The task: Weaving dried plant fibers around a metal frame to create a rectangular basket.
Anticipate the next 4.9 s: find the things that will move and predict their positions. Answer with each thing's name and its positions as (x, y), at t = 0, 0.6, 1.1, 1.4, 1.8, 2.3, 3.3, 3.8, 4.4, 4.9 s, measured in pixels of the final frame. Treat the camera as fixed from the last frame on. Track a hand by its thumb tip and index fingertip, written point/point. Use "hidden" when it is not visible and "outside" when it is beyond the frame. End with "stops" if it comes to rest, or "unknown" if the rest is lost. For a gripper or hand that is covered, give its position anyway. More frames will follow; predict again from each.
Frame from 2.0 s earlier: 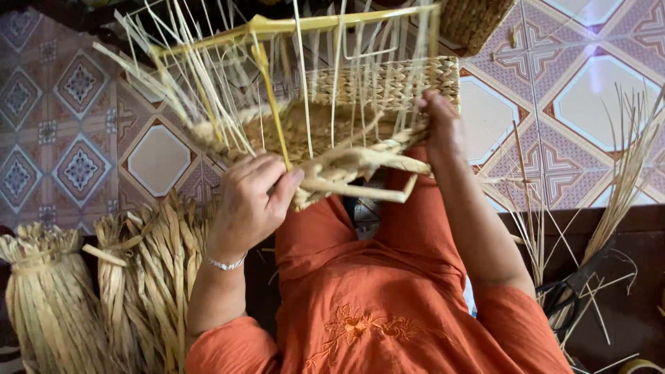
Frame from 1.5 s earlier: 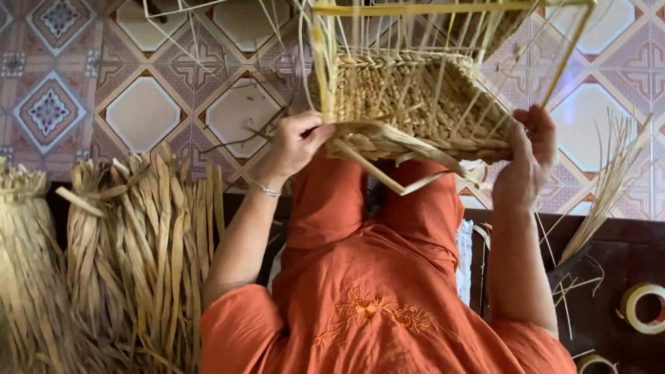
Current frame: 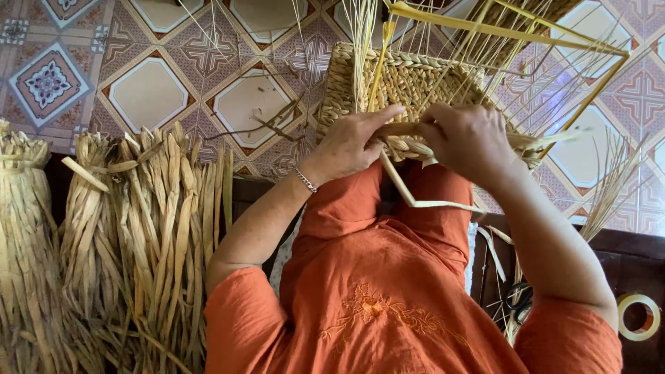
left hand: (383, 144)/(403, 106) (383, 134)/(378, 131) (398, 116)/(411, 100) (395, 123)/(408, 128) (397, 155)/(393, 145) (397, 140)/(390, 134) (393, 132)/(385, 135) (397, 123)/(411, 108) (409, 155)/(409, 143) (422, 148)/(409, 142)
right hand: (423, 125)/(430, 132) (412, 130)/(435, 133) (410, 164)/(431, 154) (433, 173)/(440, 171) (450, 129)/(457, 139) (454, 140)/(487, 141) (420, 145)/(439, 145) (426, 164)/(434, 154) (436, 138)/(437, 135) (437, 139)/(435, 145)

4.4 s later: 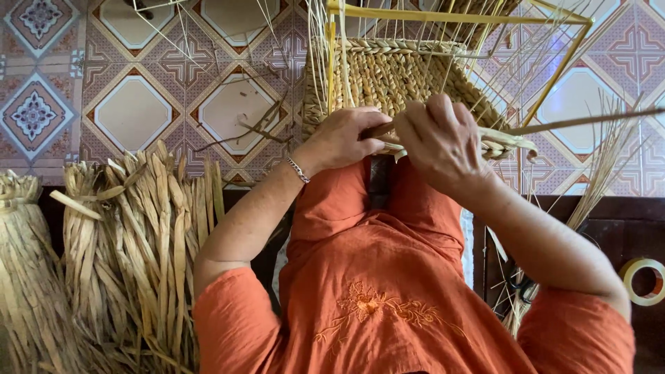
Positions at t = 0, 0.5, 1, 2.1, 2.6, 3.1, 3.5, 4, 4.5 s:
left hand: (384, 146)/(384, 132) (398, 137)/(384, 131) (390, 142)/(399, 130) (402, 118)/(406, 119) (400, 147)/(417, 120) (404, 136)/(414, 131) (410, 144)/(411, 145) (416, 133)/(415, 125) (416, 132)/(407, 128)
right hand: (405, 127)/(405, 124) (410, 126)/(409, 132) (416, 130)/(415, 133) (439, 161)/(445, 157) (445, 152)/(454, 148) (431, 117)/(441, 120) (441, 111)/(463, 122) (446, 130)/(467, 134) (430, 131)/(462, 136)

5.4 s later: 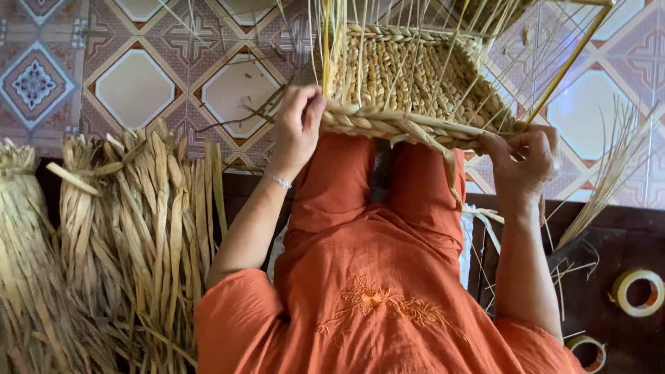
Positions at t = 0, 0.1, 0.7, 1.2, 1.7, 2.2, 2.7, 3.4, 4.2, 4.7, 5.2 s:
partly woven basket with yellow metal frame: (421, 73) (406, 75) (389, 77) (410, 74) (416, 68) (416, 68) (425, 72) (425, 69) (419, 68) (423, 68) (427, 71)
single dried fiber strand: (209, 203) (209, 203) (209, 203) (210, 189) (259, 136) (429, 158) (456, 159) (504, 162) (513, 171) (522, 186) (460, 161)
left hand: (322, 97)/(318, 94) (312, 83)/(309, 85) (236, 163)/(230, 159) (206, 205)/(203, 203) (253, 172)/(251, 170) (361, 185)/(361, 175) (403, 107)/(404, 82) (389, 125)/(384, 127) (407, 105)/(421, 94) (406, 102)/(409, 85) (423, 107)/(415, 108)
right hand: (486, 140)/(510, 150) (480, 134)/(503, 146) (467, 133)/(484, 147) (473, 137)/(491, 144) (500, 151)/(519, 146) (480, 146)/(460, 136) unknown

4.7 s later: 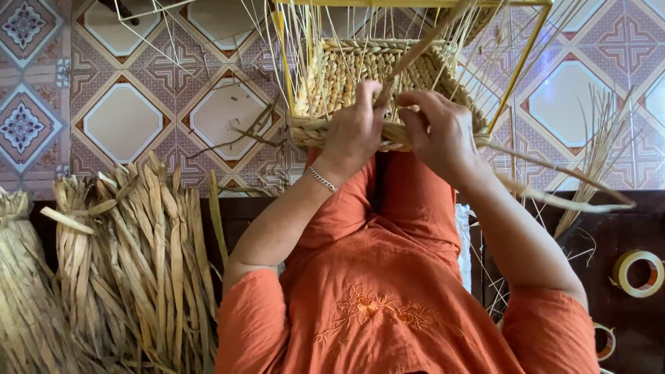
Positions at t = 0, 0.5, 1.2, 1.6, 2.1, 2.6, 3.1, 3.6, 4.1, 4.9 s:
partly woven basket with yellow metal frame: (384, 78) (390, 79) (398, 75) (399, 74) (399, 76) (404, 72) (398, 81) (400, 77) (394, 77) (399, 79)
single dried fiber strand: (499, 180) (437, 161) (435, 174) (434, 172) (447, 184) (453, 175) (503, 131) (471, 127) hidden hidden
left hand: (380, 107)/(380, 91) (397, 110)/(390, 112) (407, 103)/(401, 85) (403, 105)/(396, 78) (400, 104)/(394, 78) (425, 109)/(413, 114) (407, 147)/(421, 131) (415, 133)/(413, 118) (403, 115)/(403, 116) (425, 110)/(426, 114)
right hand: (405, 113)/(406, 98) (413, 98)/(416, 91) (436, 123)/(427, 125) (446, 151)/(440, 143) (531, 158)/(504, 162) (452, 186)/(468, 179) (463, 115)/(466, 117) (464, 123)/(468, 119) (424, 137)/(443, 130) (447, 163)/(450, 151)

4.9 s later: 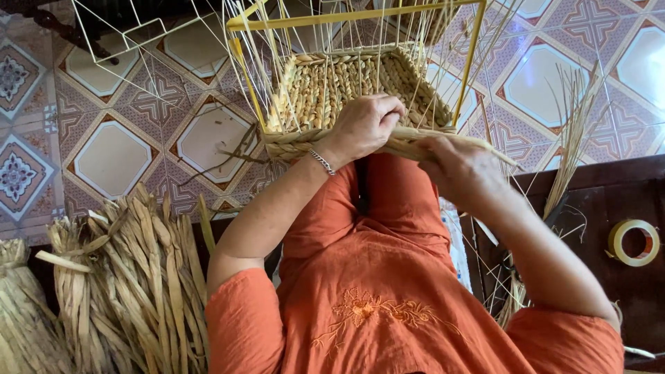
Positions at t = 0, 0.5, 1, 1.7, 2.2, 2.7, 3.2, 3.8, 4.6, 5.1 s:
left hand: (396, 110)/(397, 114) (387, 150)/(399, 136) (395, 134)/(398, 116) (393, 119)/(387, 119) (405, 125)/(412, 114) (396, 122)/(391, 107) (405, 134)/(406, 123) (401, 122)/(394, 119) (400, 141)/(423, 118) (433, 151)/(413, 139)
right hand: (422, 159)/(424, 147) (424, 117)/(428, 109) (437, 122)/(437, 122) (414, 145)/(436, 142) (426, 139)/(430, 125) (417, 140)/(416, 131) (425, 134)/(427, 128) (428, 143)/(441, 148) (444, 160)/(450, 145) (449, 130)/(453, 129)

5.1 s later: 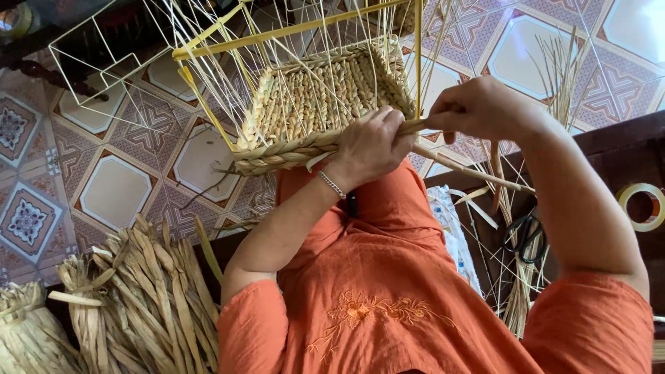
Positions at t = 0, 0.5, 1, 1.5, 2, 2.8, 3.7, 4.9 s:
partly woven basket with yellow metal frame: (320, 91) (314, 90) (286, 102) (290, 100) (286, 99) (288, 105) (242, 116) (334, 91)
left hand: (418, 142)/(397, 133) (387, 132)/(382, 129) (352, 125)/(346, 119) (358, 132)/(343, 113) (360, 124)/(353, 109) (373, 129)/(358, 136) (170, 184)/(159, 177) (243, 173)/(245, 154)
right hand: (431, 119)/(437, 117) (405, 120)/(421, 120) (370, 156)/(383, 149) (382, 139)/(383, 136) (377, 148)/(383, 119) (447, 112)/(432, 132) (354, 67)/(352, 63) (403, 110)/(399, 105)

